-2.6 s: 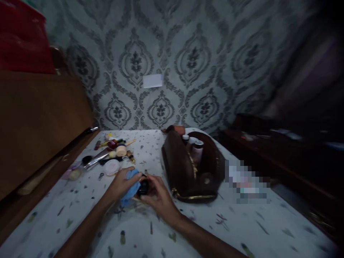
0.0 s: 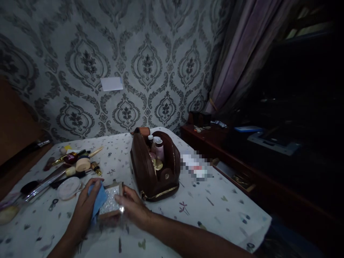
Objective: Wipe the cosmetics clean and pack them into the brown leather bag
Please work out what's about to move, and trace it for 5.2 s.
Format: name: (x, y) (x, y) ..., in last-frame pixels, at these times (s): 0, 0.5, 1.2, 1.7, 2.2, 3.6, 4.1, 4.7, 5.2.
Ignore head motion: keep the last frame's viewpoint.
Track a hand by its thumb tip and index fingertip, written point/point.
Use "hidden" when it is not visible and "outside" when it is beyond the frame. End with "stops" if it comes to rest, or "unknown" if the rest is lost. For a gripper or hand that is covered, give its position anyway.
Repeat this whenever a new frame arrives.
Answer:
blue cloth: (97, 199) (109, 185) (98, 193) (98, 190) (104, 192) (108, 197) (108, 193) (106, 191) (96, 184)
glittery square compact with gold edges: (111, 200) (118, 186) (111, 194) (110, 192) (113, 203) (119, 187) (119, 187) (121, 186) (113, 189)
left hand: (100, 179)/(103, 180) (114, 189)/(106, 171) (105, 183)/(105, 186) (101, 183)/(105, 176) (108, 189)/(111, 180) (113, 201)/(117, 176) (114, 202)/(115, 175) (112, 198)/(116, 182) (102, 184)/(107, 184)
right hand: (115, 194)/(114, 194) (122, 181)/(118, 181) (114, 187)/(111, 190) (107, 204)/(110, 186) (101, 225)/(106, 188) (111, 204)/(120, 175) (118, 185)/(120, 173) (125, 177)/(118, 184) (119, 183)/(110, 194)

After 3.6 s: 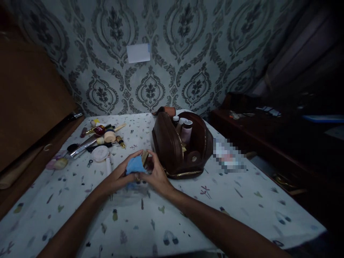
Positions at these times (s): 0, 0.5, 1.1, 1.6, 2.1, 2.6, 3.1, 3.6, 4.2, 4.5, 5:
blue cloth: (135, 167) (135, 164) (133, 162) (124, 155) (134, 159) (133, 163) (156, 177) (199, 165) (199, 177) (197, 179) (195, 179)
glittery square compact with gold edges: (145, 161) (145, 161) (146, 160) (139, 162) (144, 159) (144, 154) (155, 142) (202, 116) (198, 138) (195, 141) hidden
left hand: (140, 171)/(143, 151) (141, 172)/(140, 150) (140, 169)/(141, 156) (129, 155)/(133, 156) (137, 164)/(133, 147) (132, 168)/(136, 157) (143, 174)/(155, 158) (184, 163)/(194, 152) (191, 172)/(200, 165) (191, 177)/(200, 167) (186, 173)/(197, 167)
right hand: (137, 174)/(145, 150) (144, 159)/(144, 149) (150, 153)/(143, 158) (144, 157)/(136, 165) (148, 155)/(134, 167) (149, 152)/(140, 161) (160, 147)/(153, 136) (209, 117)/(200, 114) (202, 134)/(195, 130) (198, 136)/(197, 138) (190, 141)/(189, 138)

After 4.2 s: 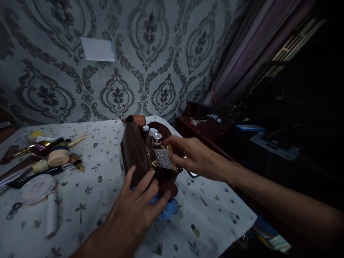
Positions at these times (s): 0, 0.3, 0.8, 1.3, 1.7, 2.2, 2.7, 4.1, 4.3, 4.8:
blue cloth: (168, 208) (166, 209) (164, 209) (162, 210) stops
left hand: (160, 203)/(169, 190) (160, 207)/(168, 192) (154, 203)/(166, 192) (152, 206)/(167, 193) stops
right hand: (169, 154)/(162, 149) (166, 155)/(164, 155) (158, 159)/(158, 153) (159, 158)/(158, 155) (163, 172)/(163, 163) (163, 166)/(161, 164) (168, 172)/(156, 169) (159, 168)/(153, 163) (161, 167)/(155, 158) (161, 170)/(160, 166)

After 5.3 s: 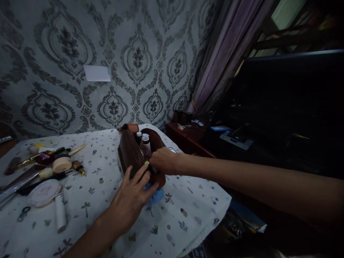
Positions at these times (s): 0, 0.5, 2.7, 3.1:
blue cloth: (155, 195) (156, 197) (103, 185) (64, 179)
left hand: (145, 191)/(158, 182) (145, 191)/(158, 182) (91, 192)/(104, 175) (48, 193)/(58, 171)
right hand: (158, 166)/(157, 167) (152, 153)/(147, 150) unknown

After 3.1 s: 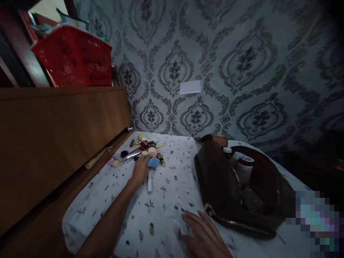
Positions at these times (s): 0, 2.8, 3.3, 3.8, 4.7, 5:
blue cloth: (154, 163) hidden hidden hidden (155, 149) (155, 148)
right hand: (193, 242)/(183, 240) (159, 224)/(162, 220) (161, 224)/(163, 219) (173, 221)/(168, 220) stops

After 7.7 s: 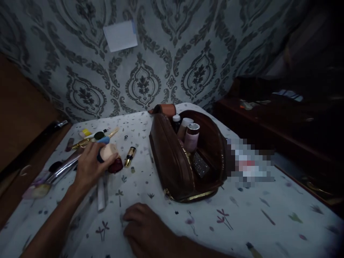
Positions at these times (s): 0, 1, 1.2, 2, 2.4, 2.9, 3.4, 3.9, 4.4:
blue cloth: (103, 142) (115, 176) (114, 191) (107, 190) (119, 195) (107, 213) (102, 233) (102, 225) (102, 235)
beige jar with navy lid: (107, 153) (103, 216) (103, 237) outside outside outside outside outside outside
left hand: (115, 152)/(108, 147) (113, 190)/(120, 179) (107, 203)/(121, 192) (103, 203)/(113, 192) (118, 219)/(129, 211) (111, 217)/(113, 190) (98, 236)/(112, 191) (106, 227)/(114, 203) (97, 231)/(114, 195)
right hand: (127, 240)/(124, 238) (134, 214)/(129, 186) (124, 216)/(120, 193) (120, 216)/(123, 193) (122, 209)/(130, 192) (115, 228)/(123, 205) (112, 241)/(119, 203) (114, 239)/(117, 206) (116, 232)/(118, 201)

